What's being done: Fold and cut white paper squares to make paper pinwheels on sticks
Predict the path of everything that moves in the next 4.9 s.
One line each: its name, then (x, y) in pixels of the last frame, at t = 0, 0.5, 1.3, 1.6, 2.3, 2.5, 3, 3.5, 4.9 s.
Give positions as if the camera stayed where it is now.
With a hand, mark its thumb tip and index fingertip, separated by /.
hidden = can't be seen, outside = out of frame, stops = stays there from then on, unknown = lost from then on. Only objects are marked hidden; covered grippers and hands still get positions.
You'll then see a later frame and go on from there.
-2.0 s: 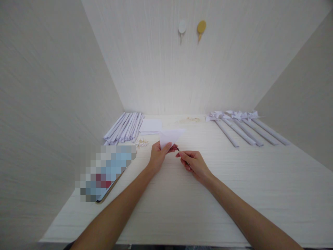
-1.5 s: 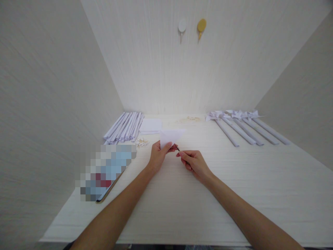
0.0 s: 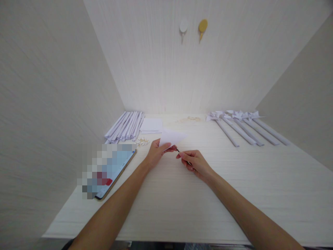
creased white paper square: (170, 138) (170, 139) (169, 136) (161, 132) (161, 132) (160, 130) (162, 131) (160, 131) (175, 141)
metal thread snips: (185, 159) (184, 159) (184, 158) (189, 145) (179, 125) (178, 121) (176, 120) (176, 119) (181, 121)
left hand: (173, 143)/(173, 144) (173, 144)/(173, 144) (172, 141)/(173, 144) (167, 137)/(168, 139) (164, 135)/(167, 138) (164, 135)/(167, 138) (165, 135)/(168, 137) (166, 135)/(168, 137) (178, 148)/(178, 149)
right hand: (178, 153)/(177, 159) (178, 153)/(177, 159) (178, 153)/(176, 158) (186, 144)/(183, 148) unknown

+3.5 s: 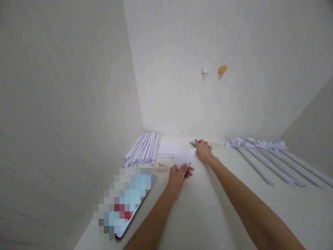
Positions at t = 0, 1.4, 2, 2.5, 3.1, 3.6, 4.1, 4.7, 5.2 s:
creased white paper square: (183, 158) (201, 172) (201, 172) (201, 173) (201, 172) (205, 173) (206, 173) (206, 184) (207, 182)
metal thread snips: (196, 145) (206, 150) stops
left hand: (190, 163)/(190, 166) (205, 181)/(204, 183) (205, 181)/(204, 184) (206, 180)/(204, 183) (206, 181)/(204, 185) (204, 176)/(206, 182) (201, 176)/(200, 180) (200, 173)/(192, 179) (202, 174)/(195, 183)
right hand: (198, 147)/(194, 141) (205, 182)/(206, 185) (207, 181)/(206, 185) (208, 181)/(208, 186) (205, 183)/(206, 186) (210, 177)/(210, 183) (210, 177)/(211, 184) (214, 179)/(212, 178) (216, 175)/(212, 178)

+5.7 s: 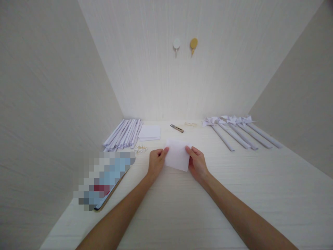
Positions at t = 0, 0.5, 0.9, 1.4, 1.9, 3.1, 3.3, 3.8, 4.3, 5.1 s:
creased white paper square: (177, 156) (178, 157) (175, 150) (175, 152) (175, 153) (178, 151) (179, 148) (176, 147) (178, 150) (166, 140)
left hand: (169, 146)/(161, 158) (168, 146)/(164, 157) (172, 150)/(170, 149) (173, 150)/(173, 149) (172, 151)/(173, 148) (173, 151)/(172, 149) (177, 154)/(176, 153) (178, 155)/(179, 158) (173, 148)/(180, 156) (168, 145)/(168, 150)
right hand: (185, 147)/(187, 152) (189, 146)/(191, 153) (188, 145)/(188, 151) (181, 150)/(181, 152) (181, 150)/(181, 153) (180, 157)/(181, 149) (178, 154)/(179, 151) (177, 155)/(178, 152) (179, 150)/(181, 154) (176, 128)/(180, 127)

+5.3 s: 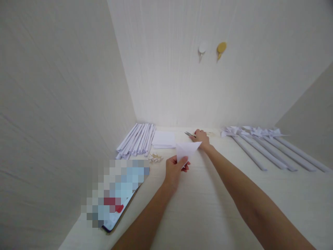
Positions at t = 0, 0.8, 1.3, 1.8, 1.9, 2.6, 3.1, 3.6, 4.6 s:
metal thread snips: (192, 135) (194, 135) (213, 162) (204, 180) (204, 179) (204, 178) (205, 179) stops
left hand: (189, 156)/(188, 162) (187, 155)/(184, 159) (188, 156)/(183, 158) (192, 159)/(188, 156) (193, 160)/(189, 157) (193, 161)/(190, 159) stops
right hand: (191, 137)/(194, 134) (192, 136)/(193, 133) (211, 154)/(203, 160) (199, 174)/(192, 173) (199, 174)/(193, 174) (199, 175)/(192, 176) (199, 175)/(193, 176) (200, 176)/(193, 177) (200, 177)/(194, 179)

